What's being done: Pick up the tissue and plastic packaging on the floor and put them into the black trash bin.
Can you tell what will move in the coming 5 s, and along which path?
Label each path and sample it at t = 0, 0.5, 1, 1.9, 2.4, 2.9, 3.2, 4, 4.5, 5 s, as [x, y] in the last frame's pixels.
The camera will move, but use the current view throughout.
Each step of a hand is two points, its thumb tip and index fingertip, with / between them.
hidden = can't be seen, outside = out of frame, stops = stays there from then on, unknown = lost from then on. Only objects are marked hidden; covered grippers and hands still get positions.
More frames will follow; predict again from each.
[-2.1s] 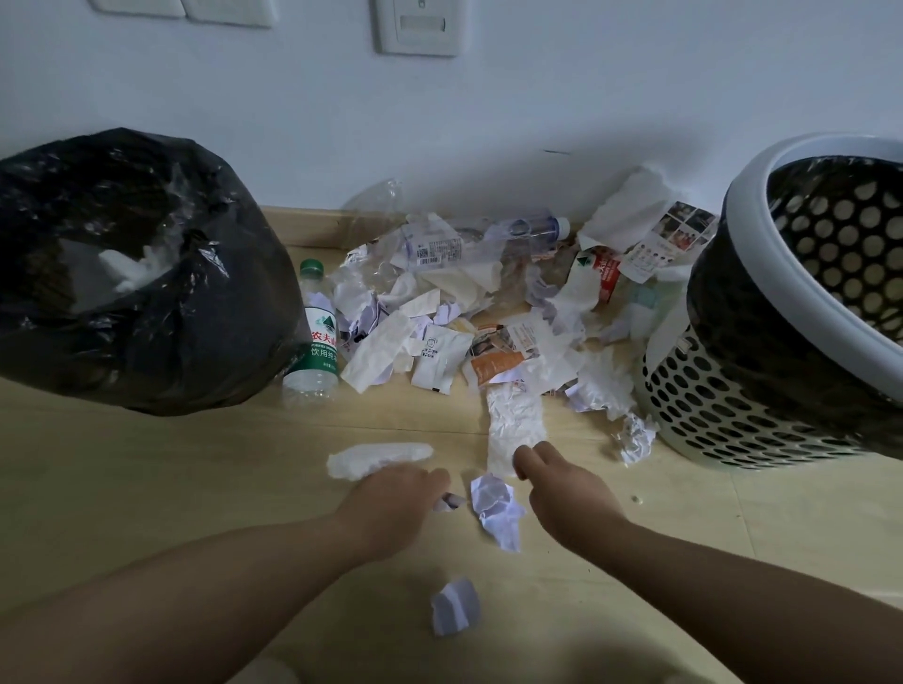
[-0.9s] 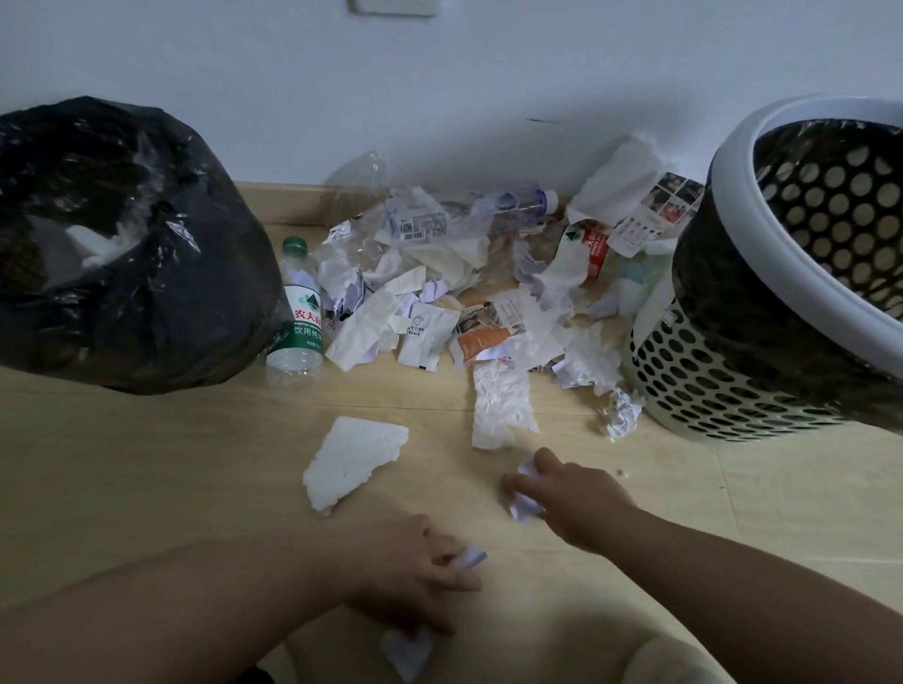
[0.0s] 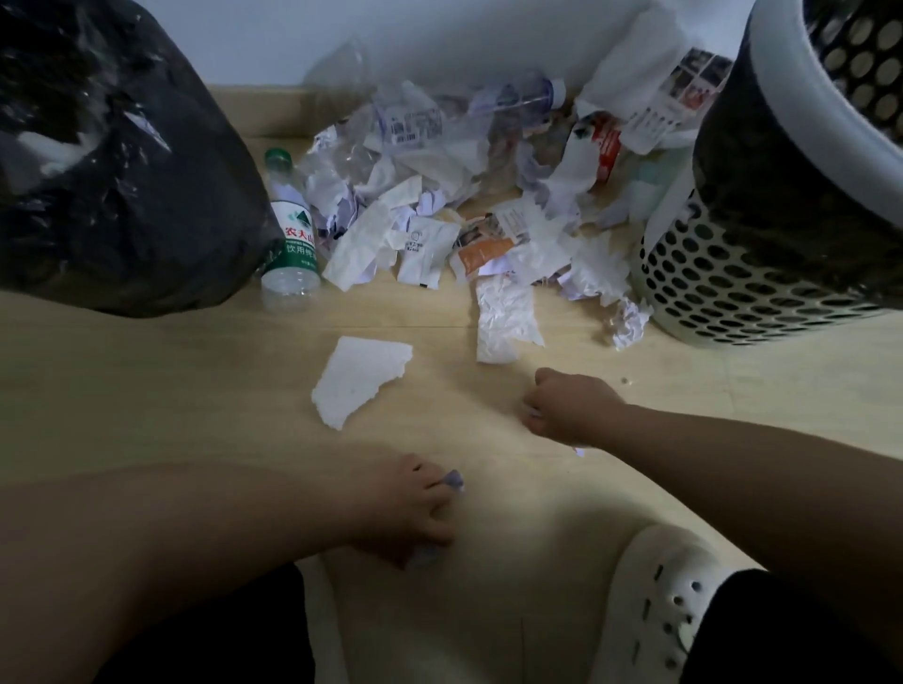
crumpled lavender paper: [539, 421] [541, 441] [484, 408] [497, 402] [366, 233] [36, 13] outside hidden hidden hidden
folded lavender paper scrap: [453, 481] [449, 380] [418, 425] hidden hidden outside outside hidden hidden hidden
small crumpled paper scrap: [423, 553] [366, 500] [366, 500] hidden hidden hidden hidden hidden hidden hidden
left hand: [378, 585]/[407, 543] [440, 380]/[432, 386] [412, 408]/[428, 419] [408, 404]/[414, 407] [271, 154]/[293, 149] outside outside outside/[31, 79] outside [411, 328]/[427, 314]
right hand: [522, 407]/[536, 412] [527, 401]/[532, 400] [463, 369]/[466, 380] [485, 367]/[487, 378] [362, 197]/[371, 202] outside outside outside/[187, 44] [351, 58]/[331, 89] [539, 317]/[531, 292]

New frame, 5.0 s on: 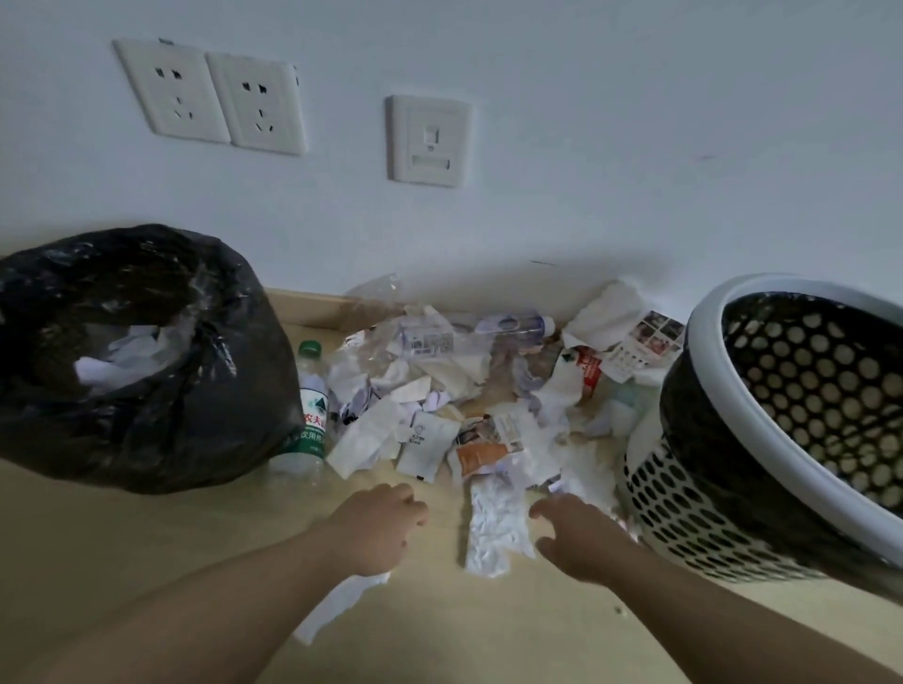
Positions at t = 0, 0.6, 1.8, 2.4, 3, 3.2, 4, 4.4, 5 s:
long wrinkled white tissue: [495, 523] [479, 523] [475, 502] [436, 512] [445, 540] [423, 533] [426, 535] [459, 475] [449, 447]
crumpled lavender paper: hidden hidden hidden [482, 582] [442, 633] stops
white tissue sheet: hidden hidden hidden hidden hidden hidden [501, 582] [527, 563] [527, 563]
crumpled white tissue: [586, 479] [586, 479] [586, 479] [501, 534] [452, 505] hidden hidden hidden hidden
left hand: [404, 530]/[421, 513] [385, 503]/[399, 482] [463, 505]/[463, 506] [412, 492]/[417, 490] [455, 513]/[449, 502] [426, 490]/[417, 475] [420, 530]/[427, 512] [450, 468]/[464, 455] [447, 432]/[441, 422]
right hand: [531, 533]/[523, 501] [479, 561]/[467, 513] [531, 513]/[513, 493] [510, 571]/[496, 570] [467, 495]/[457, 497] [531, 464]/[526, 446] [500, 569]/[492, 564] [507, 468]/[512, 467] [524, 443]/[512, 446]

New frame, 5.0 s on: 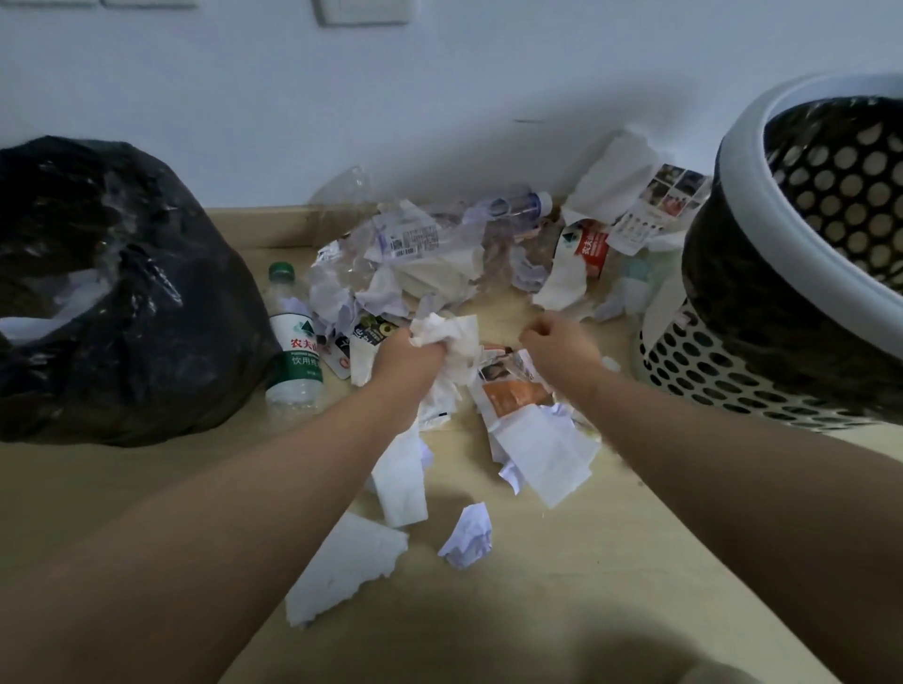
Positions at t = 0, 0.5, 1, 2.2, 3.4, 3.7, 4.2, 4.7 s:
long wrinkled white tissue: [449, 350] [449, 359] [450, 354] [282, 208] [56, 294] stops
folded white tissue: [401, 479] [401, 479] [401, 479] [401, 479] [401, 479] [401, 479] [401, 478] [410, 409]
white tissue sheet: [545, 451] [545, 451] [545, 451] [545, 451] [545, 451] [545, 451] [528, 439] [488, 465]
torn white tissue: [563, 278] [560, 286] [499, 341] [269, 210] hidden hidden hidden hidden
left hand: [444, 333]/[436, 325] [448, 343]/[440, 339] [457, 342]/[444, 334] [246, 182]/[244, 198] [365, 358]/[384, 357] [399, 550]/[436, 483] [384, 453]/[392, 434] [386, 381]/[386, 361]
right hand: [529, 334]/[516, 339] [548, 334]/[532, 324] [509, 299]/[525, 300] [300, 224]/[276, 195] [408, 367]/[402, 360] [491, 506]/[458, 477] [527, 496]/[519, 447] [507, 479]/[478, 438]

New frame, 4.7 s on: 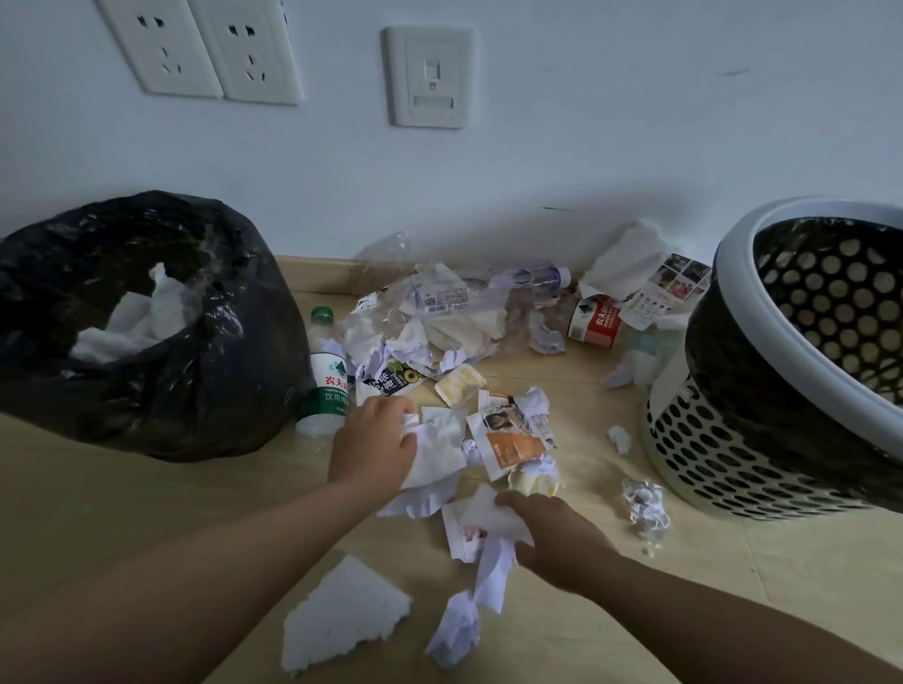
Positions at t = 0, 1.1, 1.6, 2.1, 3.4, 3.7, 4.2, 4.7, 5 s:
orange and white printed flyer: [508, 434] [508, 434] [508, 434] [508, 434] [508, 434] [508, 434] [489, 410] [486, 409] [496, 409]
flyer with small product photos: [463, 532] [463, 532] [463, 532] [490, 515] [509, 470] [482, 450] [419, 447] [398, 452] [394, 446]
curled lavender paper strip: [494, 571] [494, 571] [494, 571] [495, 609] [573, 589] stops
folded white tissue: [430, 451] [417, 514] [400, 519] [400, 523] [399, 502] stops
white tissue sheet: [497, 515] [461, 483] [446, 495] [434, 496] [440, 480] [446, 430] [398, 424] hidden hidden
left hand: [410, 424]/[411, 405] [446, 454]/[440, 451] [430, 462]/[422, 469] [411, 463]/[411, 455] [419, 455]/[425, 452] [445, 421]/[452, 423] [403, 414]/[415, 422] [399, 448]/[390, 453] [394, 443]/[394, 447]
right hand: [514, 531]/[489, 487] [529, 550]/[488, 511] [582, 475]/[575, 454] [498, 587]/[459, 531] [526, 439]/[519, 429] [469, 440]/[470, 431] [506, 448]/[489, 446] [475, 469]/[454, 437] [484, 477]/[481, 432]

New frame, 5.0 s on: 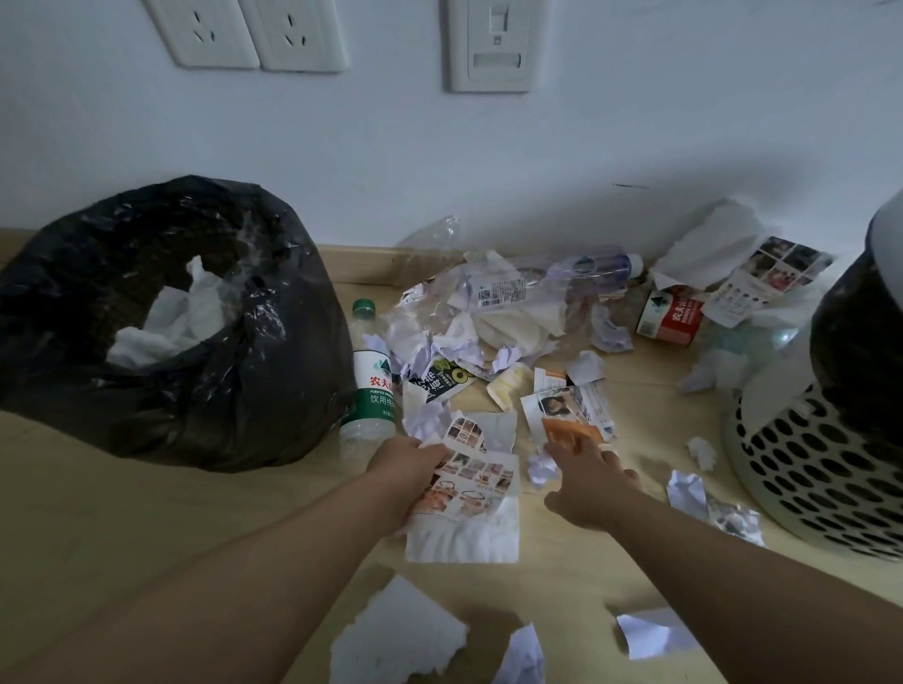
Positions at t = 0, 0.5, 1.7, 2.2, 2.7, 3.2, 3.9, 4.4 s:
orange and white printed flyer: [564, 419] [558, 431] [568, 413] [545, 399] [495, 344] [408, 276] [240, 267] [261, 222]
flyer with small product photos: [464, 475] [458, 473] [459, 482] [503, 384] [461, 294] [363, 208] hidden hidden
white tissue sheet: hidden hidden [440, 524] [444, 432] [447, 323] [341, 253] hidden hidden
left hand: [448, 454]/[447, 458] [441, 438]/[443, 442] [439, 437]/[437, 435] [505, 391]/[536, 384] [474, 338]/[477, 326] [346, 265]/[355, 246] [211, 316]/[152, 286] [204, 284]/[178, 221]
right hand: [546, 493]/[540, 441] [550, 480]/[537, 446] [581, 401]/[577, 419] [564, 380]/[593, 372] [507, 344]/[527, 315] [427, 285]/[417, 270] [414, 346]/[402, 336] [422, 368]/[413, 366]

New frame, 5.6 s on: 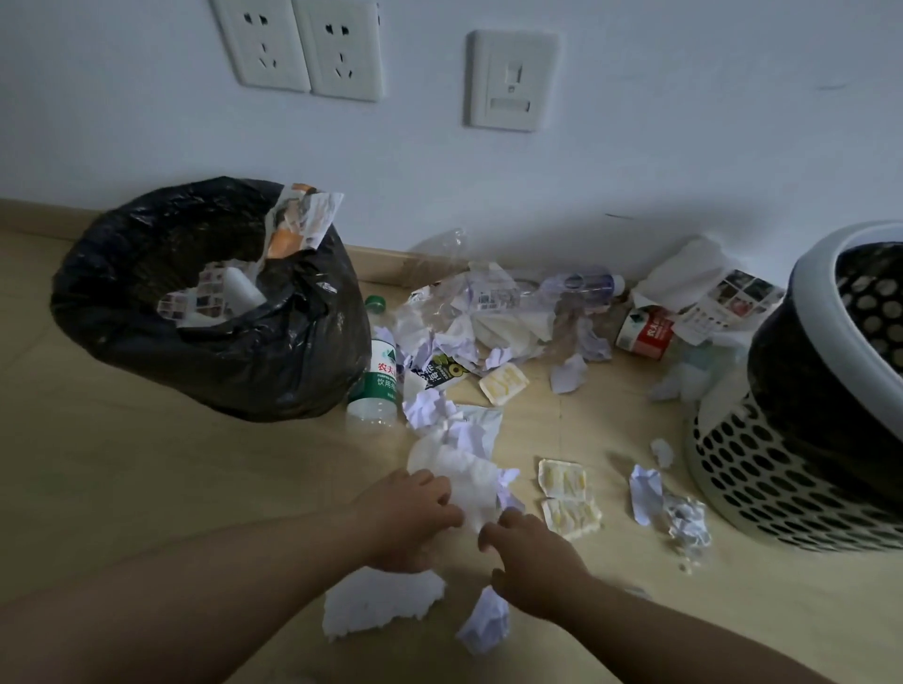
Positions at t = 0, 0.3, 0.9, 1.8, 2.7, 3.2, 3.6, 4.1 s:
crumpled lavender paper: [485, 621] [491, 638] [511, 540] [544, 529] hidden hidden hidden hidden
curled lavender paper strip: [613, 599] [613, 599] [613, 599] [613, 599] hidden hidden [671, 632] [605, 576]
creased lavender paper scrap: [645, 494] [645, 494] [645, 494] [645, 494] [645, 494] [648, 483] [626, 505] hidden
folded white tissue: [459, 479] [459, 485] [446, 444] [458, 474] stops
white printed sachet: [477, 427] [477, 427] [477, 427] [477, 427] [477, 427] [477, 427] [477, 427] [493, 511]
left hand: [439, 548]/[467, 509] [418, 546]/[462, 516] [404, 484]/[428, 460] [488, 522]/[512, 494] [480, 508]/[490, 509] [479, 476]/[492, 451] [429, 435]/[448, 401] [441, 487]/[438, 510]
right hand: [494, 558]/[476, 535] [505, 646]/[473, 602] [508, 521]/[526, 535] [550, 514]/[542, 504] [622, 639]/[581, 602] [659, 542]/[631, 502] [632, 561]/[595, 524] [604, 559]/[589, 542]

